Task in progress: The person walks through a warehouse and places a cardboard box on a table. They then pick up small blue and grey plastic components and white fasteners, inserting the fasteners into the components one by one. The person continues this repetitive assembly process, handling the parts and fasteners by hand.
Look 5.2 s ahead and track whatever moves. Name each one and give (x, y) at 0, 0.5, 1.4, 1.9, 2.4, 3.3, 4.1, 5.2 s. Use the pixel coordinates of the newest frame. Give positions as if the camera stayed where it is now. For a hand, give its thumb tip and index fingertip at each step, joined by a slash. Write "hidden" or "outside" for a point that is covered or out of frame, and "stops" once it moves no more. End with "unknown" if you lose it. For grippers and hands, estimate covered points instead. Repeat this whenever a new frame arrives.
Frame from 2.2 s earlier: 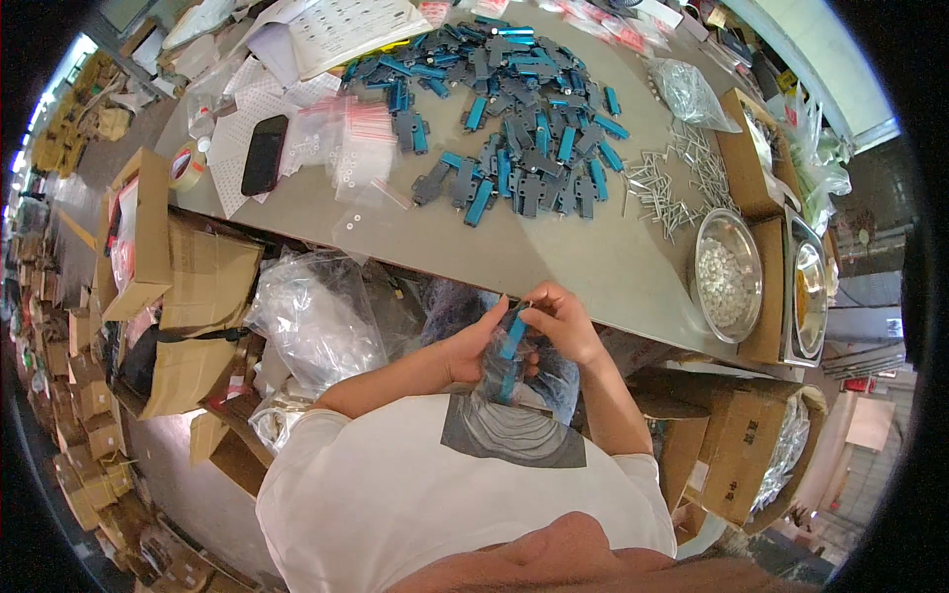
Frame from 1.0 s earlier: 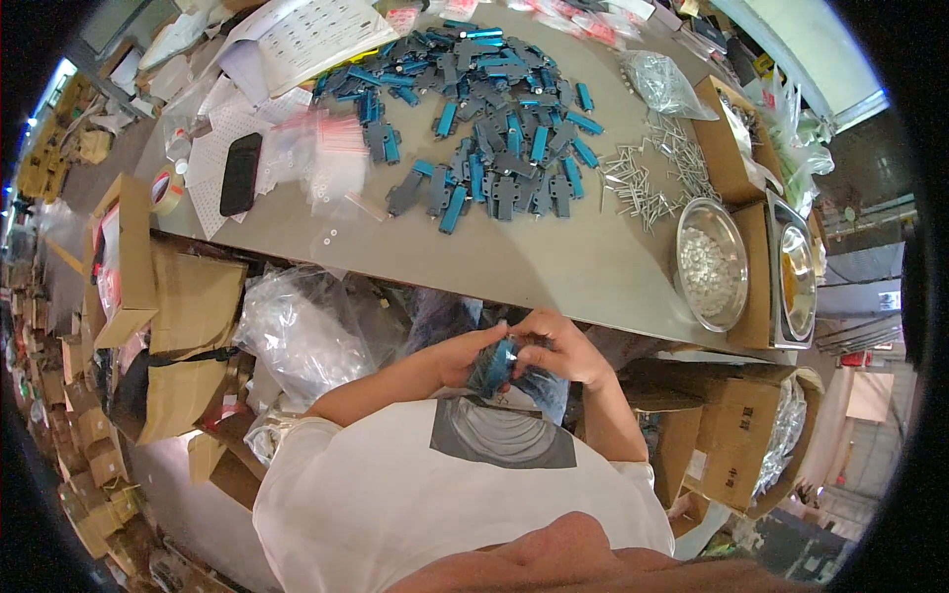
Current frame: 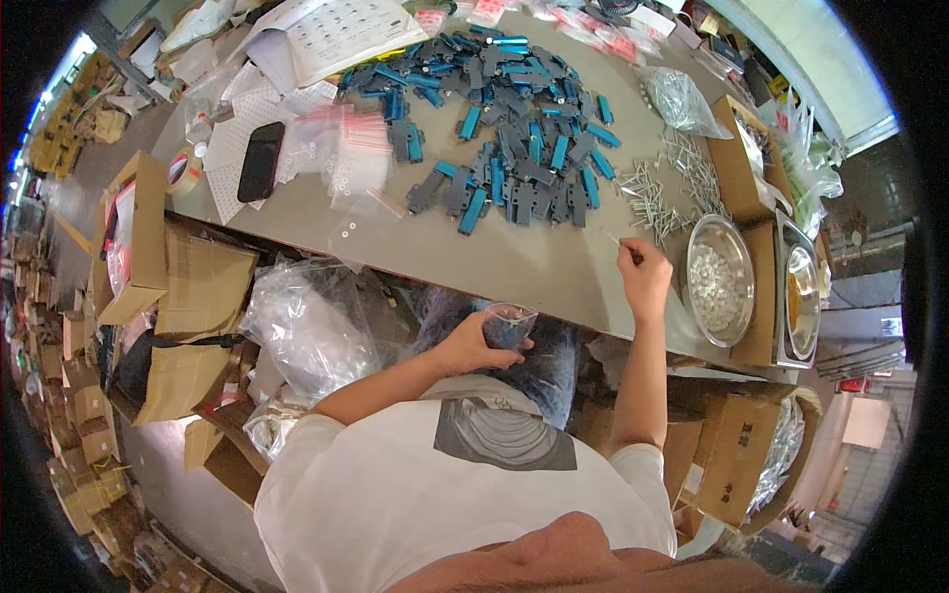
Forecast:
small clear zip bag: (507, 328) (524, 339) (520, 331) (530, 321) (556, 326) hidden hidden hidden
thin metal hex key: (615, 242) (550, 313) hidden hidden hidden hidden hidden hidden
left hand: (513, 358)/(525, 315) (527, 368)/(543, 337) (534, 355)/(543, 329) (525, 322)/(531, 307) (543, 317)/(542, 311) (416, 282)/(399, 250) (467, 318)/(457, 314) (431, 334)/(434, 293)
right hand: (623, 250)/(627, 240) (566, 300)/(562, 300) (547, 345)/(550, 337) (552, 330)/(556, 323) (555, 327)/(561, 315) (659, 409)/(670, 410) (489, 319)/(491, 301) (433, 363)/(422, 332)

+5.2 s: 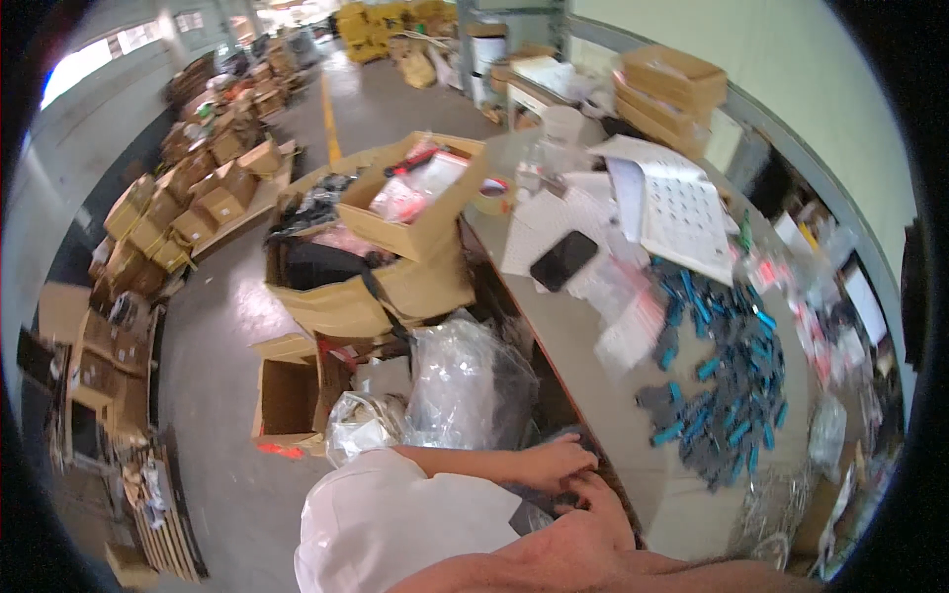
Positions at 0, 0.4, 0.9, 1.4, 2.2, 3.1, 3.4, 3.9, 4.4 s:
small clear zip bag: hidden (572, 492) (584, 492) (597, 509) (592, 521) (591, 506) (603, 505) (588, 521) (585, 533)
blue and grey plastic latch: (666, 433) (666, 433) (657, 464) (656, 494) (596, 520) (595, 513) (607, 512) (592, 530) (583, 544)
blue and grey plastic latch: hidden hidden (693, 440) (693, 440) (693, 440) (690, 471) (685, 496) (686, 519) (671, 535)
left hand: (567, 485)/(597, 462) (573, 506)/(587, 478) (587, 513)/(598, 498) (606, 525)/(617, 517) (620, 516)/(625, 521) (632, 477)/(629, 507) (647, 471)/(638, 507) (640, 486)/(634, 521) (626, 505)/(622, 528)
right hand: (557, 505)/(566, 480) (577, 504)/(576, 491) (638, 480)/(659, 468) (646, 507)/(675, 464) (626, 515)/(629, 505) (683, 480)/(684, 474) (675, 487)/(671, 484) (646, 501)/(641, 496) (620, 518)/(616, 514)

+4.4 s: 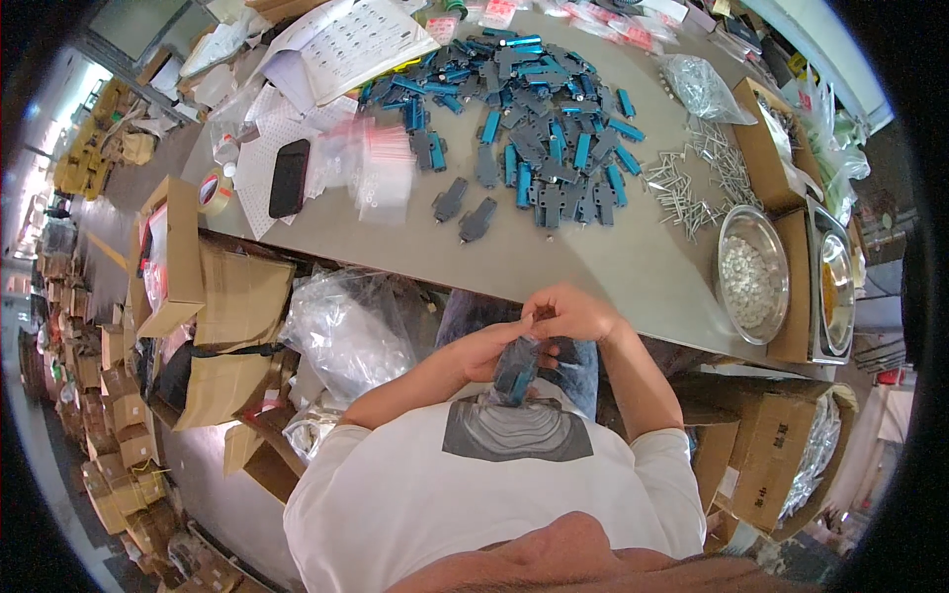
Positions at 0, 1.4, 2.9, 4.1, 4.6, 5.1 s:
small clear zip bag: (515, 369) (488, 350) (504, 382) (529, 332) stops
blue and grey plastic latch: (515, 362) (432, 358) hidden hidden hidden hidden
blue and grey plastic latch: (476, 221) (473, 223) (509, 370) hidden hidden hidden
left hand: (526, 315)/(553, 331) (478, 300)/(513, 305) (507, 354)/(545, 341) (540, 350)/(549, 315) (543, 352)/(553, 320) (544, 354)/(553, 323)
right hand: (531, 331)/(527, 329) (490, 234)/(483, 215) (533, 368)/(542, 365) (549, 329)/(533, 306) (556, 333)/(535, 314) (553, 330)/(543, 317)

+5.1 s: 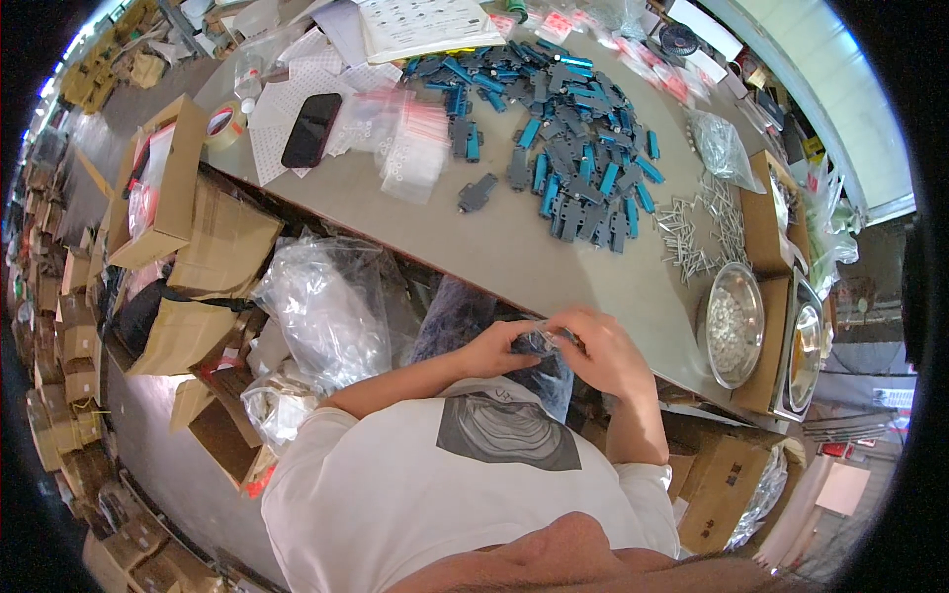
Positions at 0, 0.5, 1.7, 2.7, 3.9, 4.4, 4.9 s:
small clear zip bag: (534, 344) (530, 333) (534, 329) (551, 357) (585, 371) (637, 355) (627, 373)
thin metal hex key: hidden hidden (684, 239) (580, 327) hidden hidden hidden
left hand: (539, 362)/(552, 334) (542, 349)/(545, 322) (541, 337)/(545, 318) (553, 367)/(562, 350) (581, 396)/(594, 359) (618, 344)/(622, 339) (612, 364)/(615, 361)
right hand: (562, 339)/(555, 325) (548, 347)/(551, 337) (683, 250)/(685, 248) (580, 332)/(581, 324) (607, 398)/(617, 387) (647, 370)/(657, 366) (621, 376)/(630, 372)

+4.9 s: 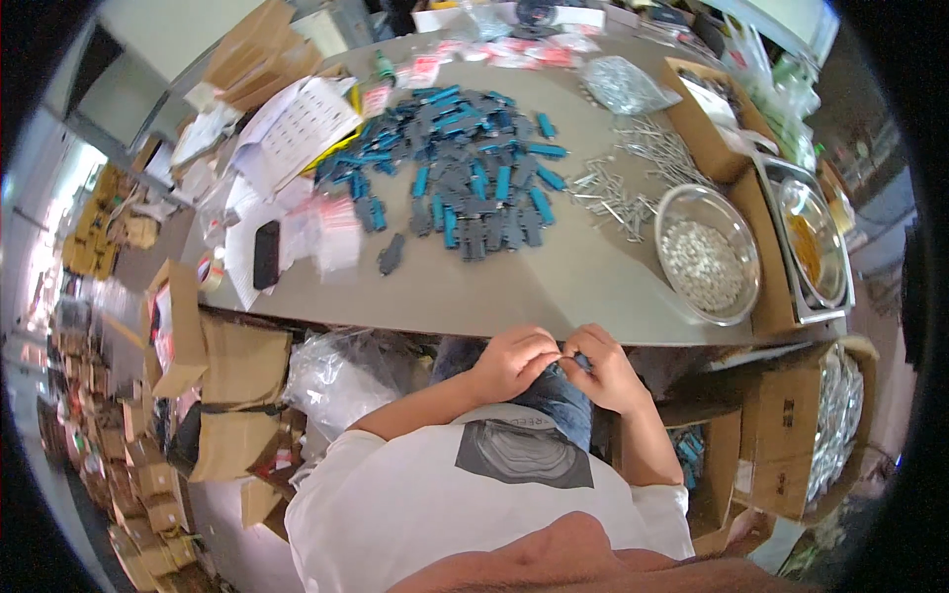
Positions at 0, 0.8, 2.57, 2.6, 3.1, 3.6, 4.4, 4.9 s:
small clear zip bag: hidden hidden (479, 351) (479, 351) (481, 356) (481, 357) (498, 373) (485, 371)
blue and grey plastic latch: (531, 225) (531, 225) (531, 225) (531, 225) (531, 225) (533, 240) (506, 350) (486, 373)
left hand: (552, 355)/(552, 352) (420, 259)/(409, 244) (485, 354)/(479, 351) (485, 354)/(478, 351) (484, 352)/(477, 314) (497, 379)/(496, 345) (513, 348)/(528, 344) (485, 338)/(513, 338)
right hand: (567, 364)/(573, 357) (664, 400)/(675, 400) (491, 365)/(484, 348) (491, 366)/(483, 348) (486, 391)/(478, 358) (522, 250)/(522, 230) (508, 332)/(511, 327) (540, 255)/(520, 242)

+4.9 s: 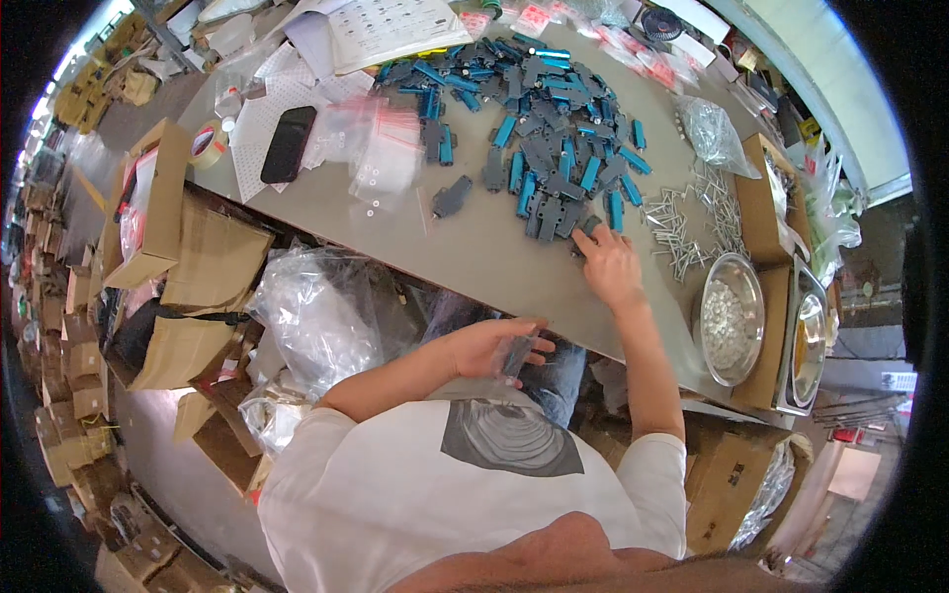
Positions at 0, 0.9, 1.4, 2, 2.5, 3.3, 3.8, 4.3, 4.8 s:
small clear zip bag: (513, 356) (514, 370) (514, 377) (499, 391) (502, 365) (524, 360) (516, 381) (514, 384) (511, 396)
blue and grey plastic latch: (513, 357) (520, 379) (515, 399) hidden hidden hidden hidden hidden hidden
blue and grey plastic latch: (586, 234) (556, 335) (531, 361) (500, 388) (492, 378) (519, 365) (511, 382) (510, 384) hidden
blue and grey plastic latch: hidden hidden hidden hidden (582, 208) (562, 313) (539, 357) (546, 349) (517, 391)
left hand: (531, 324)/(548, 329) (542, 353)/(550, 346) (534, 323)/(555, 355) (516, 336)/(546, 364) (514, 367)/(535, 340) (534, 309)/(561, 336) (536, 327)/(552, 357) (524, 326)/(550, 361) (528, 344)/(554, 365)
right hand: (596, 257)/(582, 236) (566, 325)/(563, 317) (544, 342)/(545, 329) (524, 370)/(513, 357) (576, 211)/(586, 201) (582, 310)/(571, 298) (545, 327)/(552, 341) (550, 333)/(553, 336) (531, 382)/(524, 365)

